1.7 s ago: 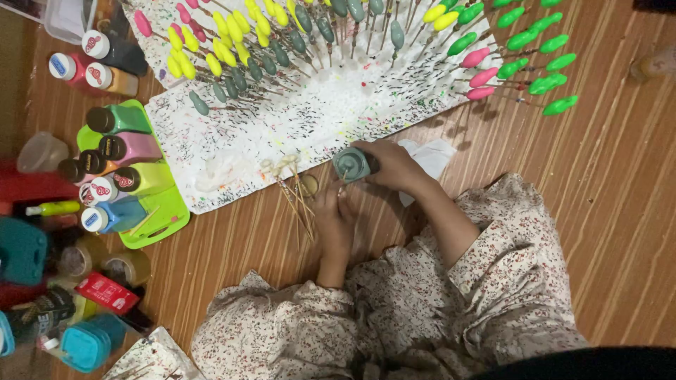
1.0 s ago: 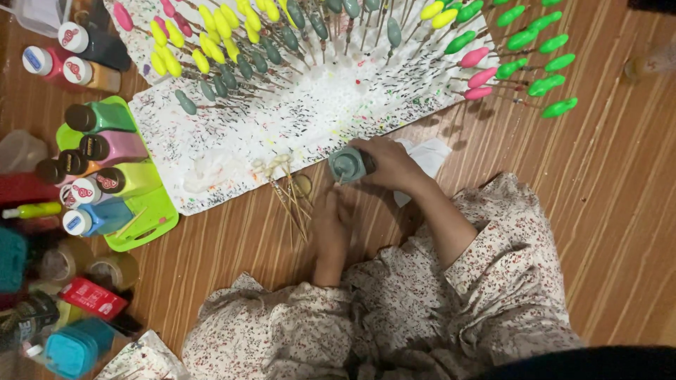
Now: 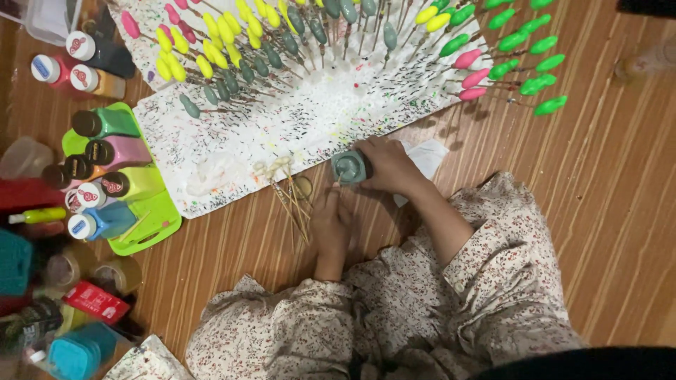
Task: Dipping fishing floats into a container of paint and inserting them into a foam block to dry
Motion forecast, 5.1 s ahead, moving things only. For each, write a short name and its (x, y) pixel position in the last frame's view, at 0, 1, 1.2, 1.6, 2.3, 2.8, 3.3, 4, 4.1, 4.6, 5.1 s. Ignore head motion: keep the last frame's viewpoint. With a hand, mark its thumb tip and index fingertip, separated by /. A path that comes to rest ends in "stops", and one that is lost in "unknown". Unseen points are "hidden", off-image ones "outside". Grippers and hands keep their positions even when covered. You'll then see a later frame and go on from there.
small jar of grey-green paint: (350, 167) (390, 165) (419, 159) (474, 140) (503, 132) (508, 130) stops
fishing float with grey-green head: (338, 183) (375, 174) (404, 170) (459, 148) (494, 134) (500, 135) (502, 135) (504, 134) (504, 134) (499, 134) (508, 132)
left hand: (338, 199)/(341, 186) (368, 195)/(375, 181) (396, 190)/(406, 175) (446, 165)/(460, 154) (478, 144)/(492, 140) (487, 145)/(502, 135) (490, 142)/(506, 139) (489, 141)/(501, 143) (489, 140)/(497, 145) (484, 143)/(491, 146) (497, 137)/(501, 142)
right hand: (360, 191)/(356, 150) (392, 189)/(400, 153) (415, 187)/(432, 148) (463, 165)/(486, 136) (489, 150)/(517, 126) (497, 155)/(520, 123) stops

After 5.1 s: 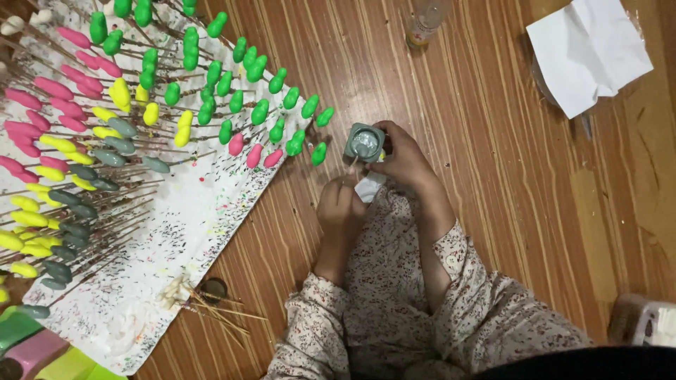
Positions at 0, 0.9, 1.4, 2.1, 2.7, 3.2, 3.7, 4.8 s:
small jar of grey-green paint: (365, 144) (369, 145) (351, 177) (283, 246) (265, 258) (267, 256) (268, 258) (273, 254)
fishing float with grey-green head: (353, 166) (357, 165) (343, 192) (265, 280) (252, 292) (271, 275) (270, 279) (272, 274)
left hand: (346, 176)/(353, 177) (352, 179)/(357, 173) (337, 208)/(342, 207) (270, 301)/(269, 284) (259, 302)/(252, 291) (275, 291)/(270, 275) (272, 291)/(271, 282) (277, 289)/(272, 272)
right hand: (368, 171)/(372, 132) (366, 171)/(373, 129) (363, 204)/(351, 161) (305, 260)/(276, 226) (285, 274)/(256, 244) (293, 263)/(264, 236) (291, 259)/(264, 237) (299, 246)/(271, 235)

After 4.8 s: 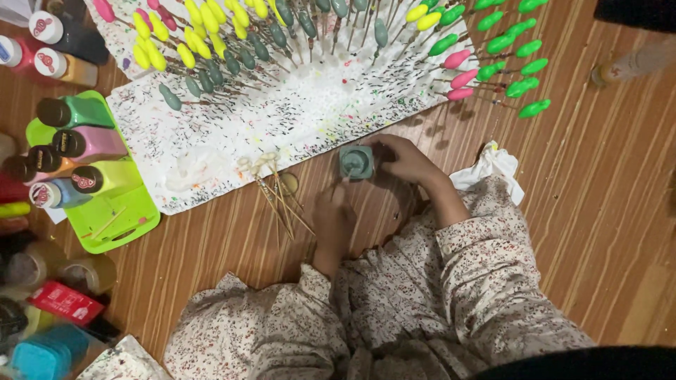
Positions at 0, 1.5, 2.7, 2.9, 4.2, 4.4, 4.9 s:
fishing float with grey-green head: (346, 178) (340, 185) (346, 185) (348, 179) (347, 181) (331, 171) (354, 166)
left hand: (342, 194)/(347, 177) (339, 198)/(342, 184) (343, 194)/(341, 181) (346, 187)/(346, 183) (349, 190)/(350, 195) (328, 183)/(328, 169) (354, 180)/(343, 183)
right hand: (384, 170)/(366, 145) (385, 169)/(367, 145) (385, 169)/(367, 145) (385, 168)/(367, 145) (399, 137)/(395, 126) (396, 153)/(397, 146) (346, 175)/(351, 166)

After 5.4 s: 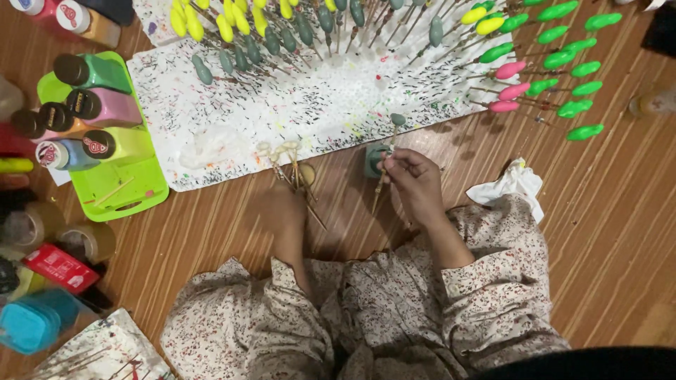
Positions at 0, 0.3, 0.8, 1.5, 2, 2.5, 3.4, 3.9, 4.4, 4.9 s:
fishing float with grey-green head: (387, 160) (388, 163) (390, 164) (389, 167) (387, 167) (385, 167) (385, 169) (398, 183) stops
fishing float with cream-white head: hidden hidden hidden (294, 186) (298, 186) (297, 184) (268, 195) (340, 231) (343, 225) (342, 225)
left hand: (300, 191)/(293, 196) (302, 198)/(300, 200) (278, 203)/(280, 201) (299, 200)/(306, 197) (306, 195)/(307, 197) (305, 191)/(306, 197) (309, 207)/(315, 208) (346, 217)/(360, 207) (356, 213)/(364, 205) (356, 211)/(364, 205)
right hand: (389, 162)/(391, 155) (393, 163)/(391, 156) (395, 166)/(393, 156) (393, 166)/(392, 156) (391, 167)/(389, 158) (391, 166)/(390, 157) (392, 167)/(389, 159) (402, 180)/(399, 173) (397, 182)/(396, 175) (395, 184)/(396, 176)

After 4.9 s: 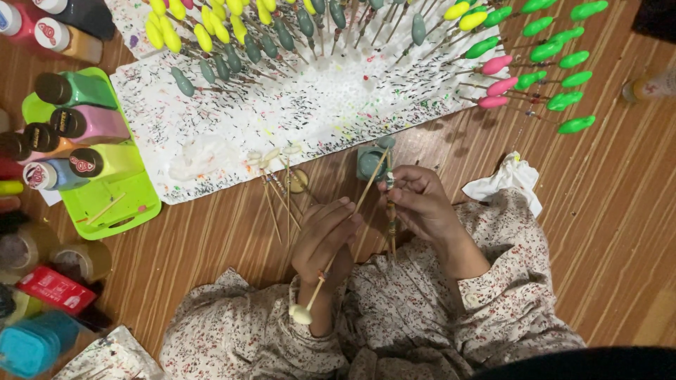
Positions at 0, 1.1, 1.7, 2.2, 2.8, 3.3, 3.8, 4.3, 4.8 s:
left hand: (353, 223)/(361, 217) (354, 220)/(360, 223) (352, 218)/(359, 217) (335, 216)/(359, 211) (351, 232)/(354, 234) (354, 231)/(366, 229) (353, 231)/(365, 230) (355, 234)/(365, 235) (356, 229)/(362, 230)

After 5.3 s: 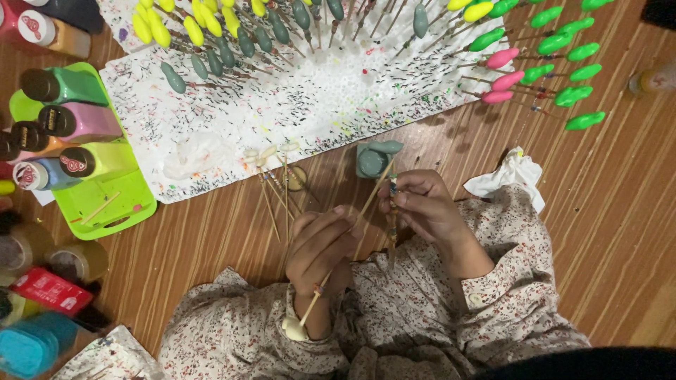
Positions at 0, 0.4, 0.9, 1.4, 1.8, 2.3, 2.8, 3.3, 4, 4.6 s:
fishing float with grey-green head: (393, 192) (415, 167) (418, 165) (411, 167) (409, 168) (395, 183) (395, 183) (395, 183) (413, 174) (403, 149)
fishing float with cream-white head: (340, 246) (313, 221) (347, 198) (349, 194) (303, 234) (346, 232) (345, 232) (343, 234) (299, 228) (302, 212)
left hand: (356, 233)/(364, 239) (327, 204)/(335, 202) (360, 183)/(363, 182) (352, 186)/(358, 164) (314, 227)/(322, 209) (347, 231)/(361, 212) (353, 223)/(361, 217) (348, 225)/(361, 219) (301, 229)/(309, 210) (313, 202)/(318, 193)
right hand: (401, 197)/(398, 187) (421, 173)/(421, 162) (424, 169)/(424, 159) (416, 171)/(413, 163) (415, 172)/(411, 166) (400, 184)/(391, 179) (401, 186)/(393, 179) (401, 185)/(393, 179) (401, 168)/(401, 165) (397, 164)/(406, 153)

